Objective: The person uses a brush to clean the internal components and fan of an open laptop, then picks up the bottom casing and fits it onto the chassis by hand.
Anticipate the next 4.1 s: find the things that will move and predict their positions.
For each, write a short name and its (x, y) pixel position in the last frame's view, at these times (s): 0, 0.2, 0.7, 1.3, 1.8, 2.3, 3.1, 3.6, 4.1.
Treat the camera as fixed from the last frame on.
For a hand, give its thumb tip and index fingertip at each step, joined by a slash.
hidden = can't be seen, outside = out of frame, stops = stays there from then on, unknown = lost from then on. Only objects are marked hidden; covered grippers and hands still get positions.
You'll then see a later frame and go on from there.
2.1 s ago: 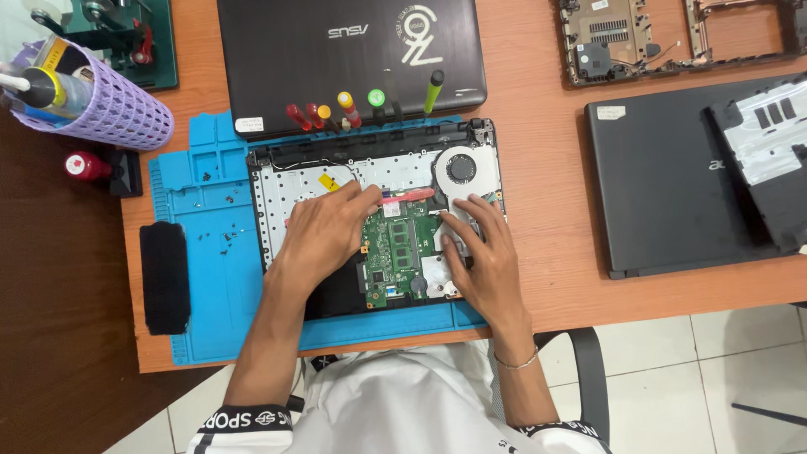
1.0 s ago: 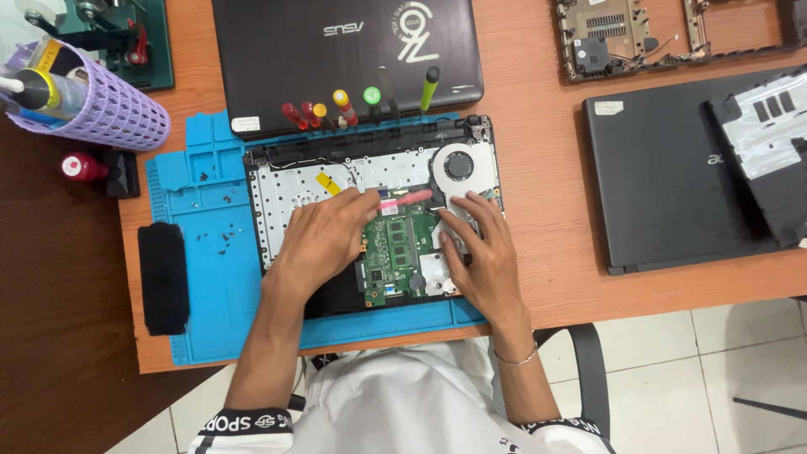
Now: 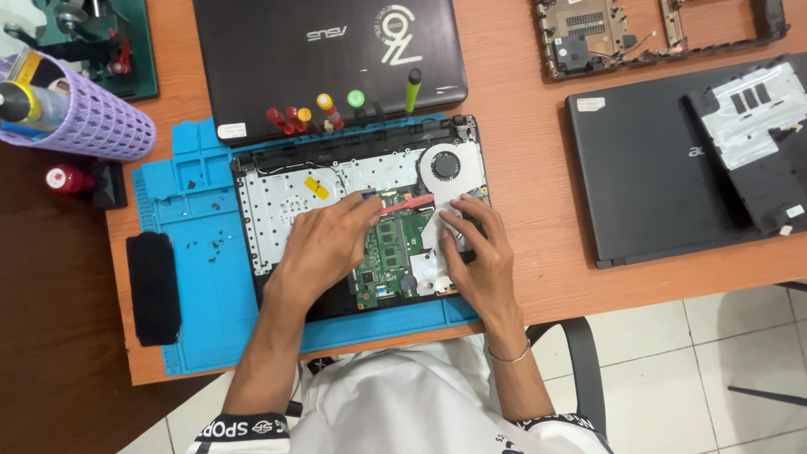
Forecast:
pink toothbrush: (391, 209) (395, 198) (407, 186) (407, 175) (406, 176) (411, 170) (404, 185) (421, 174) (432, 155)
left hand: (371, 219)/(372, 211) (377, 210)/(377, 202) (378, 195)/(386, 192) (383, 191)/(387, 190) (382, 189)/(385, 186) (390, 186)/(389, 183) (388, 194)/(385, 194) (402, 189)/(400, 186) (410, 171)/(411, 167)
right hand: (445, 232)/(442, 213) (447, 235)/(447, 211) (458, 213)/(462, 180) (461, 205)/(462, 173) (459, 203)/(461, 171) (458, 204)/(460, 172) (456, 205)/(461, 176) (461, 208)/(487, 176) (462, 208)/(489, 177)

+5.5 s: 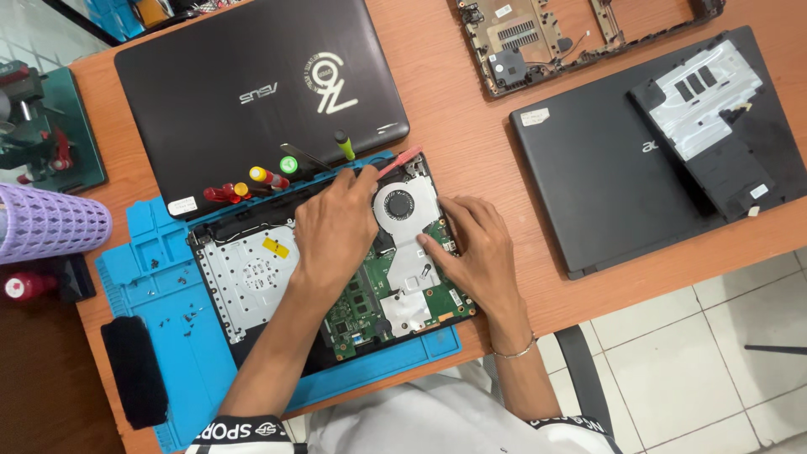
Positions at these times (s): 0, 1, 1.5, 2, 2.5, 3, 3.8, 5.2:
pink toothbrush: (383, 172) (412, 206) (414, 215) (411, 214) (420, 224) (424, 218) (414, 246) (430, 313)
left hand: (370, 190)/(369, 183) (376, 223)/(390, 207) (373, 235)/(386, 217) (370, 230)/(386, 215) (379, 241)/(393, 227) (383, 238)/(397, 226) (366, 267)/(385, 252) (394, 326)/(411, 317)
right hand: (422, 238)/(442, 202) (429, 250)/(450, 209) (434, 260)/(449, 221) (437, 260)/(451, 224) (433, 257)/(445, 214) (434, 255)/(446, 219) (456, 266)/(445, 225) (490, 267)/(470, 245)

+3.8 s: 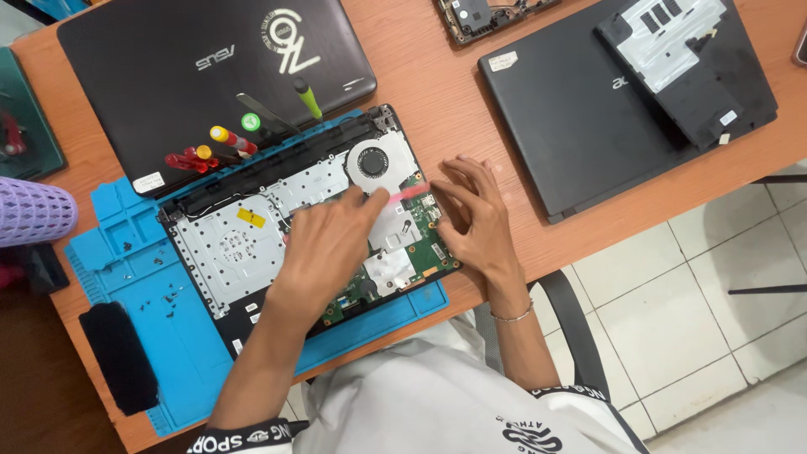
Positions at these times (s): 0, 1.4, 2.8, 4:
pink toothbrush: (395, 198) (415, 264) (290, 291) (285, 330)
left hand: (347, 223)/(365, 206) (379, 280)/(395, 269) (296, 339)/(294, 326) (215, 347)/(216, 343)
right hand: (437, 213)/(423, 172) (473, 215)/(451, 194) (279, 300)/(278, 291) (312, 339)/(305, 329)

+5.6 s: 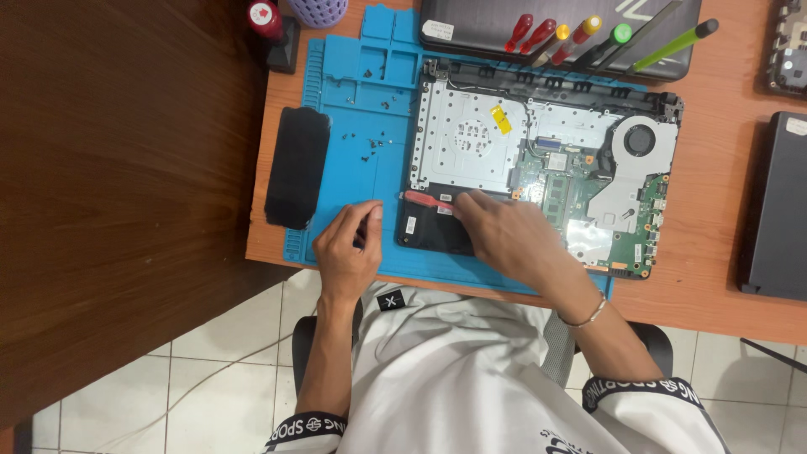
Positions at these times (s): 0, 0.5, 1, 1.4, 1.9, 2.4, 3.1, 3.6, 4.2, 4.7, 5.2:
pink toothbrush: (448, 207) (442, 215) (446, 237) (449, 257) (452, 257) (448, 258) (467, 229) (472, 264) (504, 220) (487, 239) (455, 220)
right hand: (466, 221)/(472, 213) (460, 230)/(465, 222) (467, 260)/(468, 242) (466, 271)/(472, 263) (467, 269)/(477, 262) (468, 275)/(474, 263) (482, 247)/(492, 242) (497, 286)/(493, 266) (516, 236)/(524, 237) (500, 256)/(504, 252) (469, 236)/(479, 233)

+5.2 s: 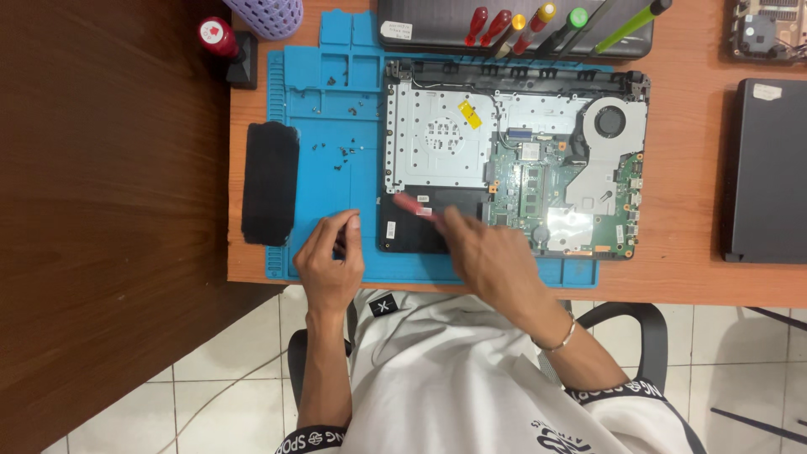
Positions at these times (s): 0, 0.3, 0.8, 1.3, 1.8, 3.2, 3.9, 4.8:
pink toothbrush: (432, 217) (444, 224) (508, 218) (519, 209) (512, 202) (483, 242) (461, 221) (474, 278)
right hand: (448, 231)/(457, 227) (453, 236)/(468, 236) (518, 230)/(528, 241) (531, 217)/(544, 220) (526, 205)/(534, 208) (494, 254)/(508, 253) (473, 235)/(486, 233) (484, 290)/(497, 294)

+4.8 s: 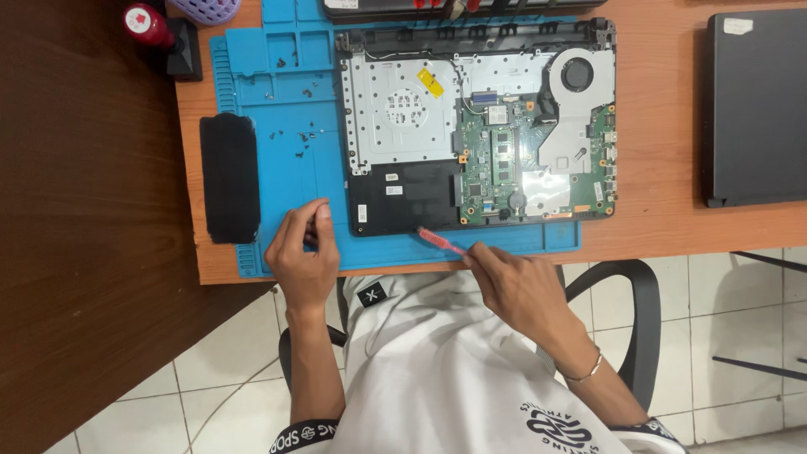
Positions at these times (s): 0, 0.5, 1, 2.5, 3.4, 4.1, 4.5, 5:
pink toothbrush: (459, 251) (470, 260) (460, 256) (494, 257) (462, 253) (526, 258) (519, 257) (537, 260)
right hand: (471, 261)/(485, 264) (478, 275)/(494, 280) (468, 273)/(481, 273) (499, 271)/(511, 278) (468, 266)/(481, 271) (531, 272)/(541, 274) (527, 269)/(537, 279) (542, 273)/(557, 281)

